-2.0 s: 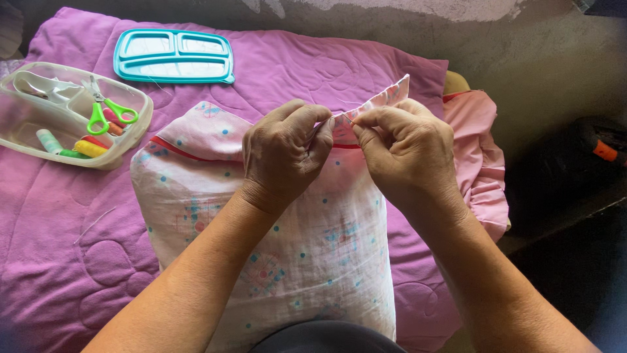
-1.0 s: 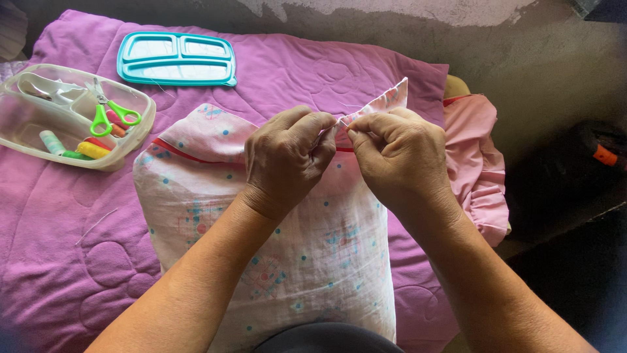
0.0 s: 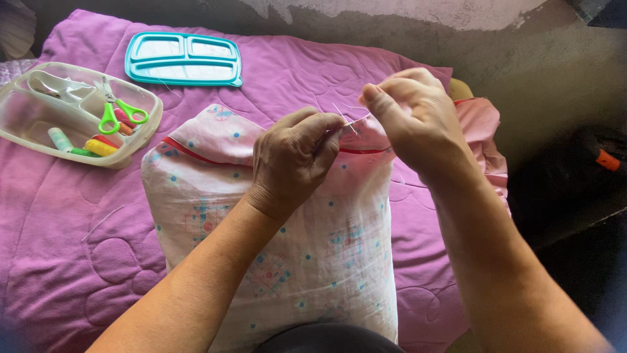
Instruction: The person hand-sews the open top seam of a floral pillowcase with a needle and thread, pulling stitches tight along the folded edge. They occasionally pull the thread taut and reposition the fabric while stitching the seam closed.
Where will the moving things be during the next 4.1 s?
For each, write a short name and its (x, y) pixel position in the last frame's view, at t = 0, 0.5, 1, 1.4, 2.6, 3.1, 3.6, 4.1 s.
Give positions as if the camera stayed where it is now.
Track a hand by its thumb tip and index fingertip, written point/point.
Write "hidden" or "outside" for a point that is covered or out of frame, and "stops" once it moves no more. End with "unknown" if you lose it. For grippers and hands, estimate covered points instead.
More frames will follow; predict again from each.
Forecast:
sewing needle with white thread: (345, 119) (404, 48) (445, 39) (277, 0) outside (218, 5) (241, 54) (189, 36)
left hand: (338, 130)/(338, 120) (333, 123)/(331, 121) (349, 125)/(345, 90) outside/(299, 30) outside (221, 1)/(225, 39) (250, 52)/(236, 74) (182, 8)/(207, 51)
right hand: (369, 93)/(366, 99) (416, 46)/(409, 51) (464, 22)/(453, 23) (366, 82)/(359, 54) (319, 115)/(310, 108) (375, 113)/(372, 111) (373, 109)/(377, 106) (375, 100)/(382, 101)

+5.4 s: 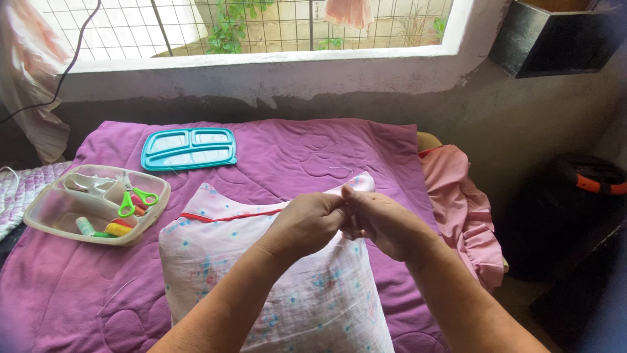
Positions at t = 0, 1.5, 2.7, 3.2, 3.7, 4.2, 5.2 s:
sewing needle with white thread: (346, 200) (496, 145) (332, 166) (348, 166) (344, 166) (341, 163) (322, 182)
left hand: (347, 209)/(354, 217) (299, 179)/(296, 161) (307, 182)/(315, 159) (313, 183)/(306, 179) (311, 178)/(300, 174) (302, 168)/(300, 170) (308, 181)/(304, 178)
right hand: (349, 188)/(338, 209) (494, 142)/(489, 152) (328, 165)/(327, 165) (350, 173)/(350, 171) (347, 170)/(347, 168) (344, 169)/(345, 167) (331, 187)/(334, 185)

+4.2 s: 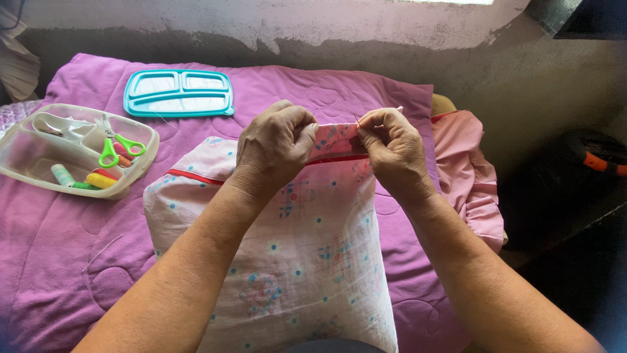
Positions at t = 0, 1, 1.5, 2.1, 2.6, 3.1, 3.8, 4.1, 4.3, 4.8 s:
sewing needle with white thread: (358, 122) (336, 142) (336, 140) (334, 140) (332, 141) (332, 140) stops
left hand: (314, 124)/(311, 126) (320, 140)/(316, 137) (319, 140)/(316, 137) (317, 142)/(314, 137) stops
right hand: (361, 129)/(361, 127) (346, 149)/(350, 146) (348, 149)/(349, 147) (346, 148)/(347, 146) (344, 150)/(345, 148) (345, 149)/(345, 147) (344, 148)/(344, 147) (345, 148)/(343, 146) (344, 149)/(343, 148) (337, 146)/(338, 145)

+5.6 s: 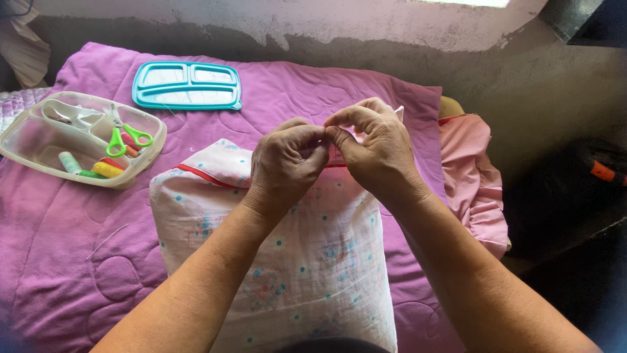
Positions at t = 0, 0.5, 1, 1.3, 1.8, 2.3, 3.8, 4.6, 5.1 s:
sewing needle with white thread: (325, 128) (403, 76) (508, 113) (370, 137) (382, 83) (404, 83) (324, 131) (328, 145) (337, 125)
left hand: (323, 146)/(329, 139) (311, 122)/(312, 119) (300, 111)/(300, 112) (312, 121)/(313, 117) (317, 127)/(316, 123) (313, 121)/(309, 120) (317, 129)/(310, 128) (317, 131)/(317, 128) (327, 142)/(328, 137)
right hand: (333, 129)/(333, 121) (400, 99)/(395, 91) (511, 110)/(489, 119) (370, 140)/(371, 119) (390, 80)/(384, 89) (410, 82)/(406, 88) (327, 136)/(322, 138) (334, 149)/(330, 150) (346, 130)/(349, 118)

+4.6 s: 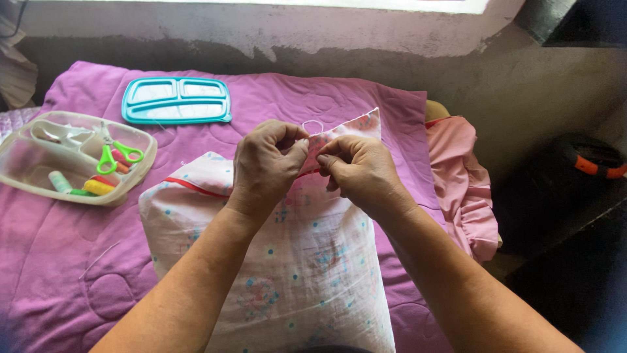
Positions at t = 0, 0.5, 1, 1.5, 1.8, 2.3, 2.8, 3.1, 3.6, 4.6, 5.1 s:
floral pillowcase with red trim: (272, 241) (272, 245) (260, 239) (251, 234) (245, 232) (242, 231) (238, 231) (240, 230) (243, 231) (268, 233) (270, 233)
sewing needle with white thread: (315, 154) (323, 134) (407, 96) (325, 165) (331, 168) (330, 169) (331, 172) (333, 176) (353, 146) (441, 146) (451, 146)
left hand: (304, 141)/(304, 138) (314, 152)/(315, 147) (309, 154)/(311, 151) (317, 161)/(316, 158) (318, 161)/(318, 155) (319, 167)/(319, 135) (320, 180)/(298, 117) (320, 185)/(304, 125) (324, 188)/(304, 129) (303, 135)/(287, 90) (297, 131)/(283, 92)
right hand: (322, 157)/(319, 158) (332, 139)/(335, 128) (399, 93)/(401, 93) (332, 169)/(339, 149) (330, 177)/(341, 154) (328, 176)/(341, 150) (326, 174)/(334, 161) (332, 174)/(335, 161) (341, 149)/(349, 130) (436, 151)/(473, 133) (452, 148)/(482, 123)

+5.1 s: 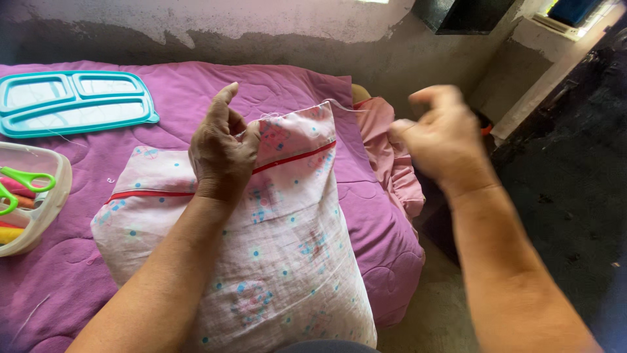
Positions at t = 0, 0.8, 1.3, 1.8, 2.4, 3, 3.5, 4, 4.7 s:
sewing needle with white thread: (400, 126) (324, 86) (347, 72) (267, 145) (230, 100) (243, 110) (304, 153) (363, 159) (283, 138)
left hand: (254, 126)/(234, 85) (274, 132)/(265, 94) (273, 127)/(270, 129) (275, 143)/(288, 137) (228, 99)/(243, 120) (244, 112)/(258, 130) (254, 169)/(272, 127) (282, 137)/(281, 132) (282, 139)/(280, 133)
right hand: (401, 127)/(421, 103) (331, 84)/(324, 94) (337, 69)/(332, 74) (311, 148)/(292, 145) (320, 115)/(324, 119) (337, 118)/(342, 103) (304, 148)/(305, 135) (366, 163)/(354, 154) (290, 144)/(284, 144)

